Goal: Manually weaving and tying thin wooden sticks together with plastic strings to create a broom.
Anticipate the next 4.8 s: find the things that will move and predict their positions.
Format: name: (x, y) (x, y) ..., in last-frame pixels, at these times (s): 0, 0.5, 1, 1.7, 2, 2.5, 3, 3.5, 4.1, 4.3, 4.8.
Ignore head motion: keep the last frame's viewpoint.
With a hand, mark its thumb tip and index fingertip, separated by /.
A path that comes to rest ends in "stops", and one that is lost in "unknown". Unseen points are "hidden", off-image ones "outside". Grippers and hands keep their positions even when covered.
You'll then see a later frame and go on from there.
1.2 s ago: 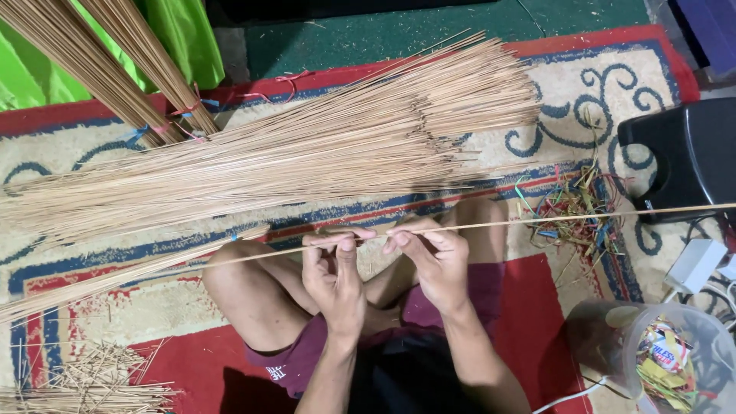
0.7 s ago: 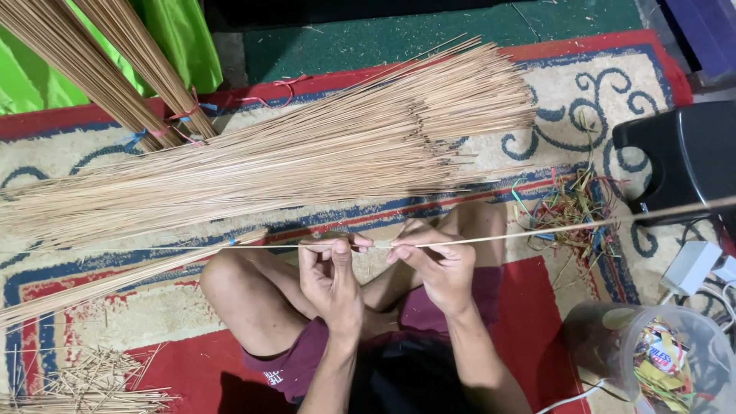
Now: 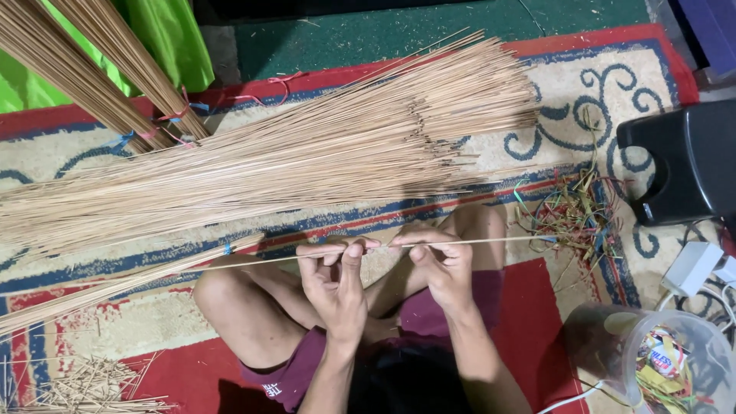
left hand: (356, 246)/(341, 251) (379, 243)/(366, 238) (378, 242)/(386, 242) (378, 249)/(380, 249) (367, 246)/(371, 249) (358, 243)/(366, 248) (372, 253)/(379, 253) (363, 251)/(373, 252) (371, 254)/(378, 254) (354, 248)/(365, 251) (361, 247)/(370, 255)
right hand: (411, 250)/(395, 243) (419, 234)/(407, 236) (405, 233)/(395, 242) (406, 245)/(400, 251) (393, 251)/(386, 253) (390, 253)/(380, 243) (394, 241)/(388, 252) (387, 251)/(387, 250) (398, 238)/(391, 263) (384, 251)/(376, 264) (399, 247)/(392, 246)

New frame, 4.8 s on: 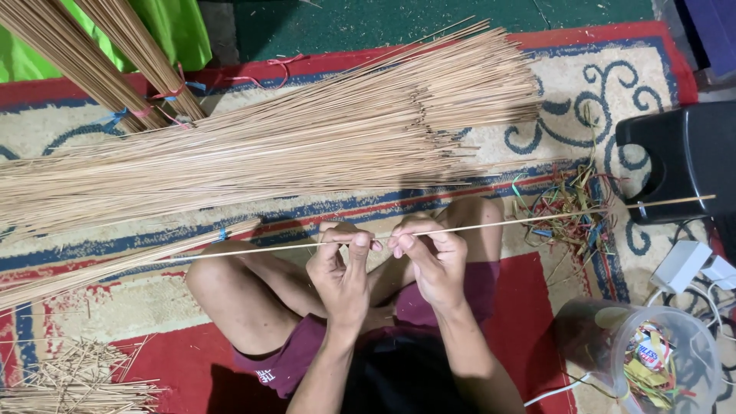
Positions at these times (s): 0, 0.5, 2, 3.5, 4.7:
left hand: (363, 234)/(371, 242) (371, 240)/(380, 238) (345, 227)/(354, 230) (354, 232)/(356, 234) (348, 236)/(355, 227)
right hand: (401, 235)/(393, 234) (403, 226)/(393, 234) (427, 217)/(410, 215) (423, 226)/(418, 214) (442, 221)/(421, 219)

